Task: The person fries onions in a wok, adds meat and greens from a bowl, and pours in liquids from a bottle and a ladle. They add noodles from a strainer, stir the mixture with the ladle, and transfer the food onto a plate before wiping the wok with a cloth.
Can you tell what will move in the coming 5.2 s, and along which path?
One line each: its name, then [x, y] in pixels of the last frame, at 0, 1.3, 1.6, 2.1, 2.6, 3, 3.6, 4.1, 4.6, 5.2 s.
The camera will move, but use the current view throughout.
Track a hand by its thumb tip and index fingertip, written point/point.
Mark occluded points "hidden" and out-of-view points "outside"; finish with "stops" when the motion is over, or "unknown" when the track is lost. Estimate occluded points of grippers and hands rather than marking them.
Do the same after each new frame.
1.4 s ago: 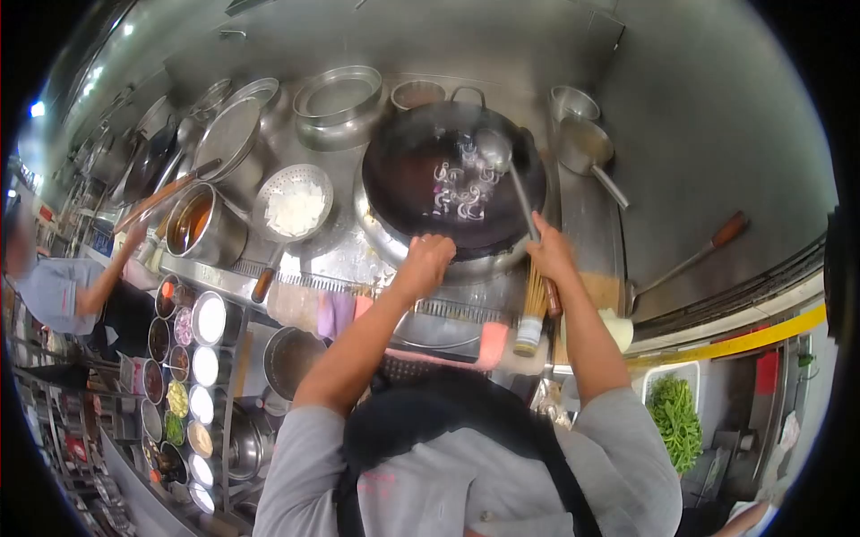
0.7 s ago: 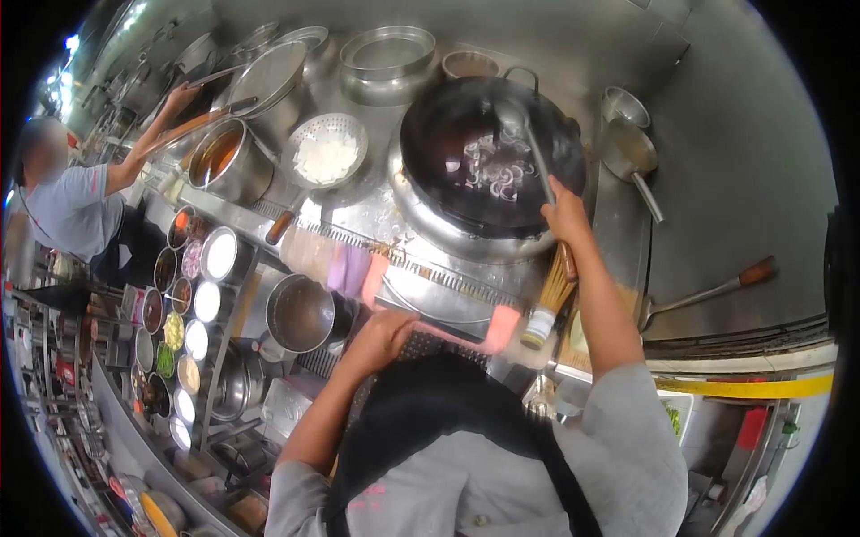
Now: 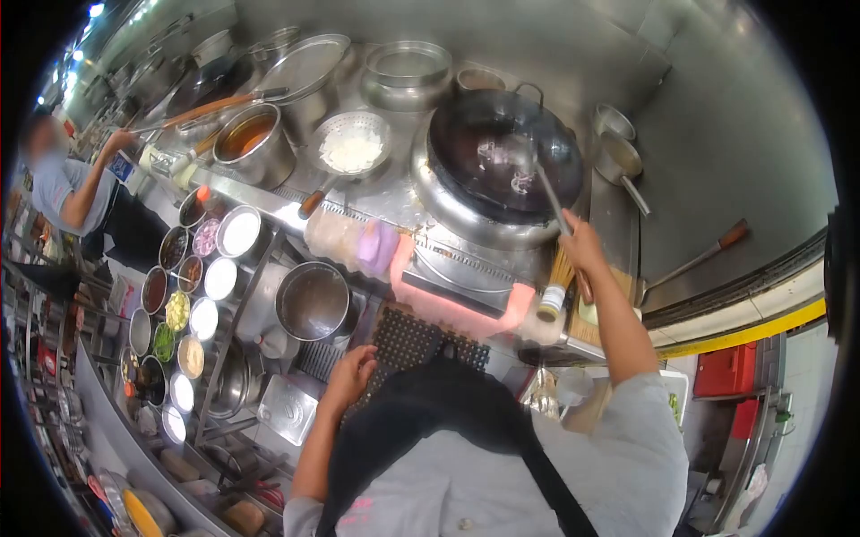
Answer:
long steel ladle with wooden handle: [551, 196] hidden hidden [495, 242] [495, 242] [547, 197] [562, 170] [555, 180] [537, 169] [579, 184]
small steel bowl: hidden outside outside outside [229, 516] [293, 345] [368, 230] [347, 180] [412, 137] [490, 115]
left hand: [372, 363]/[372, 350] [350, 516]/[345, 510] outside/[303, 536] outside outside/[250, 533] [263, 376]/[265, 375] [316, 262]/[320, 268] [306, 211]/[305, 221] [369, 156]/[366, 163] [462, 124]/[459, 123]
right hand: [565, 237]/[567, 209] outside outside [339, 404]/[331, 403] [388, 291]/[383, 274] [558, 229]/[559, 205] [559, 199]/[559, 188] [552, 214]/[557, 201] [538, 206]/[542, 196] [571, 227]/[572, 211]

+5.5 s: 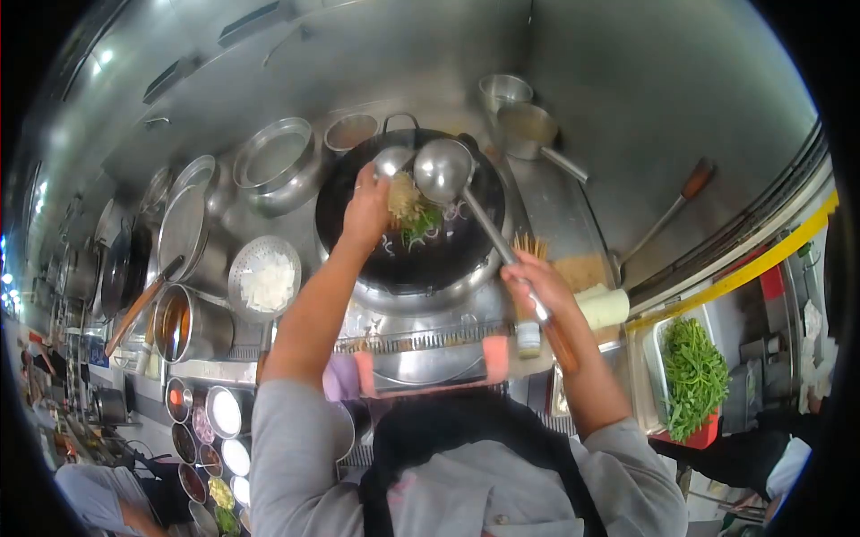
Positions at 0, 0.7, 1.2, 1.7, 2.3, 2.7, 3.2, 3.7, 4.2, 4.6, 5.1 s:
long steel ladle with wooden handle: [493, 232] [469, 241] [467, 276] [443, 287] [463, 256] [474, 295] [438, 237] [462, 295] [451, 270] [500, 235] [446, 259]
large black wok: [410, 209] [410, 209] [410, 209] [410, 209] [410, 209] [410, 209] [410, 209] [409, 219] [405, 229] [409, 212] [409, 213]
small steel bowl: [394, 175] [311, 270] [263, 398] outside hidden hidden hidden hidden hidden hidden hidden
left hand: [377, 192]/[378, 180] [291, 294]/[295, 297] [256, 425]/[258, 420] outside outside outside [414, 313]/[410, 299] [431, 310]/[418, 321] [432, 335]/[418, 344] [431, 295]/[418, 304] [352, 331]/[338, 314]
right hand: [513, 271]/[503, 255] [494, 262]/[485, 234] [508, 290]/[493, 260] [472, 278]/[454, 259] [491, 254]/[478, 235] [510, 292]/[488, 263] [459, 252]/[444, 230] [508, 313]/[484, 277] [484, 289]/[469, 257] [516, 261]/[517, 232] [485, 274]/[467, 241]

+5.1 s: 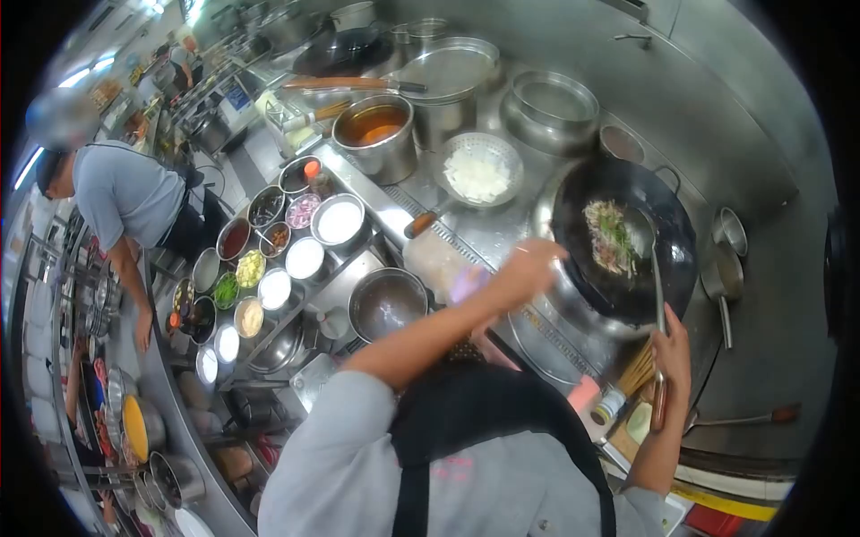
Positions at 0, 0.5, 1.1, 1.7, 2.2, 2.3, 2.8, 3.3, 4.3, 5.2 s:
long steel ladle with wooden handle: [660, 298] [640, 272] [630, 302] [661, 306] [663, 316] [661, 315] [622, 326] [427, 343] [422, 350] [636, 289]
orange-capped bottle of amber liquid: [318, 179] [313, 178] [308, 160] [536, 185] [565, 217] [559, 220] [483, 217] [299, 160] [320, 181] [320, 181]
left hand: [554, 274]/[560, 253] [327, 183]/[304, 176] [319, 151]/[291, 142] [524, 198]/[527, 169] [551, 233]/[555, 205] [545, 233]/[550, 203] [497, 233]/[483, 201] [307, 152]/[288, 142] [297, 202]/[277, 182] [378, 404]/[379, 401]
right hand: [655, 333]/[662, 302] [637, 295]/[650, 271] [630, 333]/[644, 304] [650, 335]/[662, 316] [653, 349]/[664, 327] [648, 349]/[665, 326] [600, 364]/[612, 338] [440, 381]/[440, 350] [422, 358]/[425, 346] [646, 310]/[641, 289]

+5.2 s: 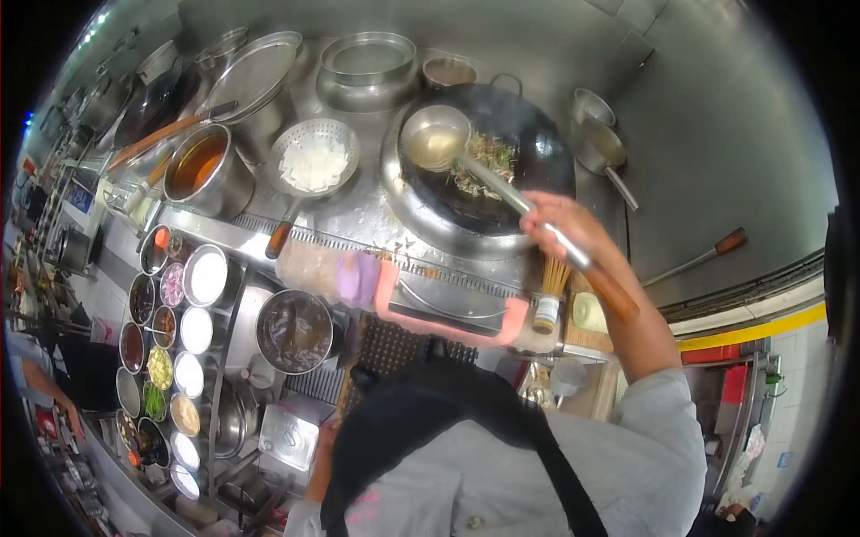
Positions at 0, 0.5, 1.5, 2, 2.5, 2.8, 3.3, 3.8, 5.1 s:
long steel ladle with wooden handle: [513, 199] [542, 146] [333, 339] [321, 351] [313, 346] [303, 352] [273, 351] [232, 370] [228, 369]
small metal seasoning spoon: hidden hidden hidden [149, 395] [160, 452] [167, 450] [165, 450] [148, 451] [151, 388]
left hand: [339, 424]/[339, 421] [351, 411]/[352, 411] [159, 404]/[160, 404] [150, 399]/[146, 392] [153, 462]/[158, 457] [159, 464]/[164, 458] [156, 465]/[160, 458] [143, 460]/[147, 454] [130, 412]/[135, 406]
right hand: [533, 215]/[519, 197] [549, 167]/[550, 143] [364, 354]/[342, 335] [341, 363]/[325, 348] [337, 362]/[322, 340] [331, 367]/[314, 348] [309, 374]/[294, 349] [260, 390]/[251, 365] [249, 382]/[240, 362]

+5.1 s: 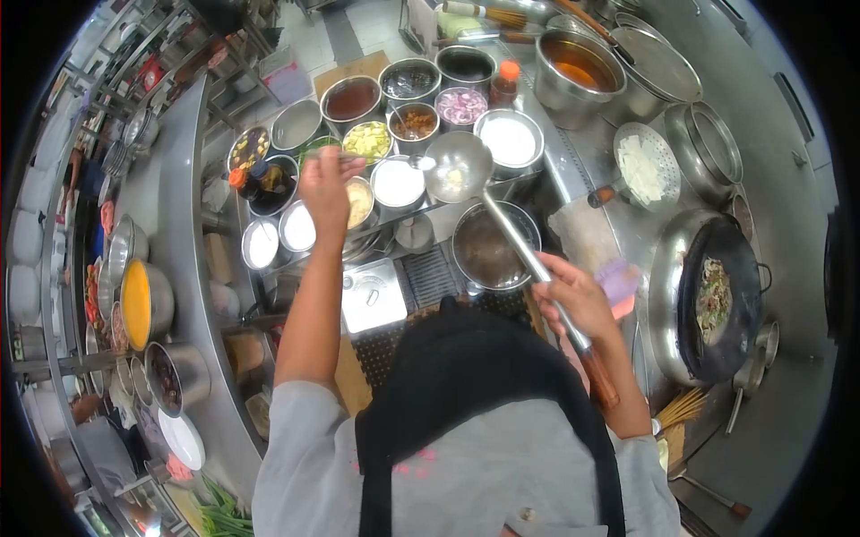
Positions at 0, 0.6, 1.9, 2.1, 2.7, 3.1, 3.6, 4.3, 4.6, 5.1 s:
long steel ladle with wooden handle: [524, 251] [576, 255] [479, 111] [450, 102] [436, 103] [464, 93] [731, 261] [718, 368] [724, 364] [732, 372]
small metal seasoning spoon: [394, 161] [429, 149] [364, 172] stops
left hand: [327, 149]/[338, 151] [406, 128]/[408, 133] [356, 167]/[342, 155] [336, 212]/[322, 200] [381, 370]/[368, 360] [366, 333]/[359, 327] [415, 324]/[414, 321] [472, 324]/[468, 325] [466, 332]/[461, 332] [475, 318]/[470, 318]
right hand: [546, 289]/[535, 257] [585, 295]/[582, 267] [484, 131]/[477, 113] [454, 122]/[449, 111] [443, 121]/[435, 114] [477, 103]/[469, 100] [737, 294]/[730, 263] [712, 374]/[712, 367] [723, 378]/[720, 370] [726, 386]/[729, 374]

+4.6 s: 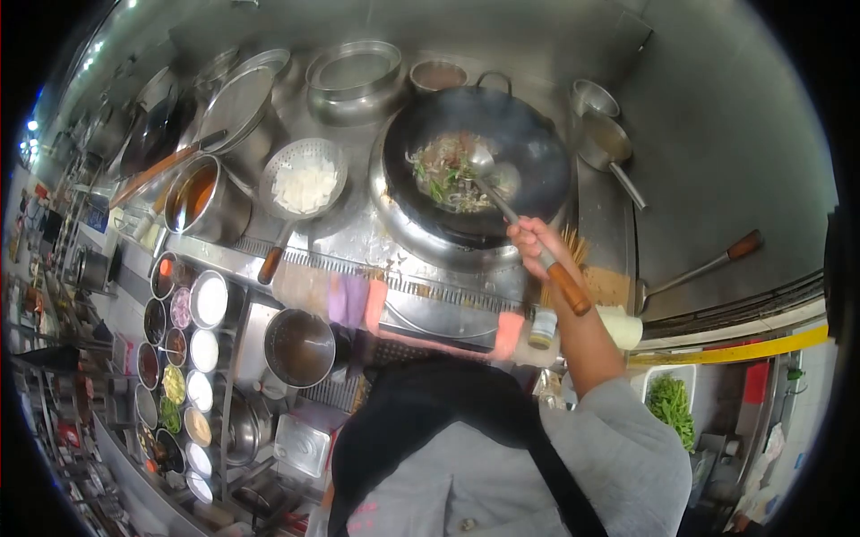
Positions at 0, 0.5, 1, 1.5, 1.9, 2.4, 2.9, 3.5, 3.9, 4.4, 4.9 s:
long steel ladle with wooden handle: [508, 212] [531, 201] [501, 174] [557, 196] [281, 205] [170, 298] [167, 297] [161, 293] [156, 283] [228, 195] [464, 184]
left hand: [351, 414]/[351, 416] [343, 401]/[343, 402] [356, 412]/[355, 417] [364, 418]/[359, 413] [333, 422]/[337, 427] [323, 478]/[327, 482] [302, 463]/[306, 464] [302, 470]/[303, 466] [222, 473]/[229, 469] [169, 441]/[157, 456] [155, 439]/[143, 460]
right hand: [524, 222]/[515, 219] [536, 222]/[536, 202] [520, 202]/[514, 173] [569, 219]/[565, 188] [319, 264]/[314, 210] [176, 310]/[174, 291] [170, 308]/[169, 290] [166, 304]/[165, 285] [159, 288]/[161, 275] [238, 212]/[241, 190] [467, 214]/[479, 182]

